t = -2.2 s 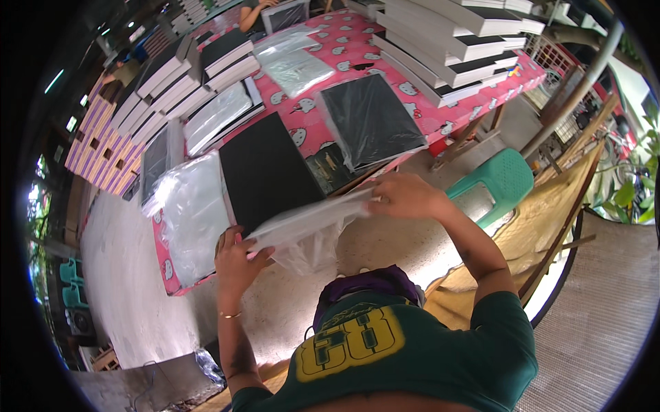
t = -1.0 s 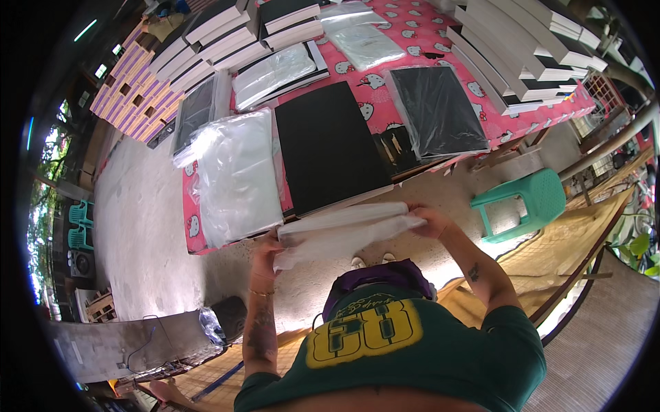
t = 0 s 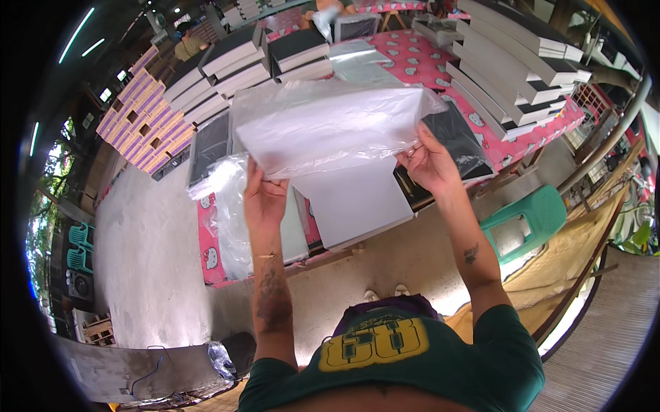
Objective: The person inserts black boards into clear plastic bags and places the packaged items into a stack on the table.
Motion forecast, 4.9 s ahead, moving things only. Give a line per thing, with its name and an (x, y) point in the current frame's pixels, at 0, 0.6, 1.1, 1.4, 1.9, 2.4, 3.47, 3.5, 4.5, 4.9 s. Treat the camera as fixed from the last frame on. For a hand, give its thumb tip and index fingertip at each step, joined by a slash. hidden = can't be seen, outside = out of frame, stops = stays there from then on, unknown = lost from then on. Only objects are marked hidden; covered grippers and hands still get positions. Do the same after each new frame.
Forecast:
clear plastic bag: (335, 126) (356, 128) (444, 142) stops
black board with white back: (332, 129) (355, 127) (444, 141) stops
green plastic stool: (529, 221) (529, 221) (529, 221) (529, 221) (529, 221) (517, 239) (429, 300) (430, 296) (431, 282) (437, 309)
left hand: (256, 170)/(261, 154) (323, 177)/(322, 178) (424, 168)/(424, 168) (431, 192)/(426, 186) (431, 202)/(426, 187) (278, 203)/(260, 200) (260, 229)/(258, 225) (266, 231)/(264, 227) (291, 240)/(282, 228) (296, 247)/(284, 233)
right hand: (422, 131)/(409, 119) (403, 154)/(407, 152) (504, 161)/(498, 162) (519, 211)/(513, 213) (535, 222)/(526, 227) (521, 243)/(513, 244) (459, 274)/(464, 278) (456, 274)/(458, 279) (441, 291)/(446, 296) (426, 288)/(435, 282)

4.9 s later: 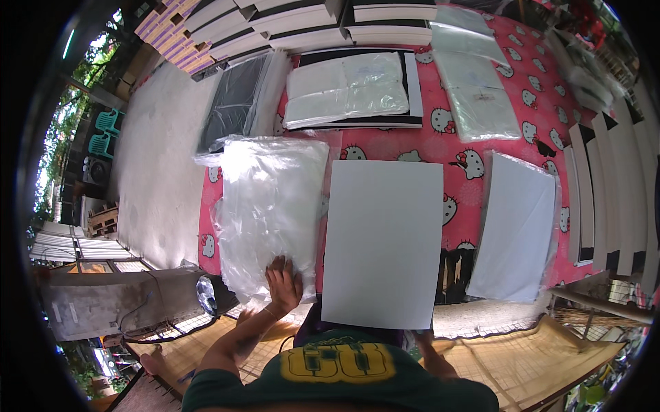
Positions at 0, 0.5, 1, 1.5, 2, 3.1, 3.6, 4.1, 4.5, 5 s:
green plastic stool: (412, 343) hidden hidden hidden hidden hidden hidden hidden outside outside
clear plastic bag: (270, 216) (270, 216) (270, 216) (269, 232) (353, 293) (364, 287) (376, 280) (385, 302) (344, 292) (342, 283)
left hand: (298, 276)/(289, 259) (301, 277)/(291, 260) (289, 272)/(283, 258) (278, 274)/(273, 266) (354, 327)/(353, 317) (338, 325)/(330, 315) (336, 302)/(335, 290) (380, 343)/(379, 337) (333, 332)/(337, 320) (319, 319)/(320, 295)
right hand: (413, 328)/(425, 323) (428, 326)/(432, 325) (435, 322)/(435, 322) (372, 356)/(360, 330) (385, 320)/(377, 311) (408, 334)/(409, 324) (432, 317)/(429, 311) (409, 356)/(409, 346) (392, 353)/(391, 334) (410, 371)/(404, 362)

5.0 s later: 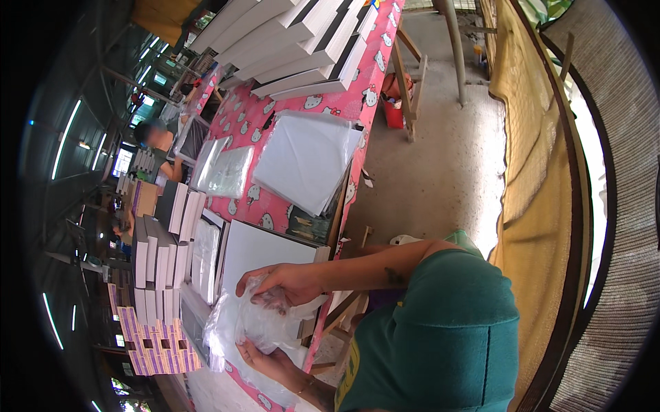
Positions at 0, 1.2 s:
clear plastic bag: (263, 319) (303, 317)
left hand: (244, 342)/(239, 332) (288, 370)/(285, 363)
right hand: (255, 296)/(239, 297) (319, 247)/(314, 238)

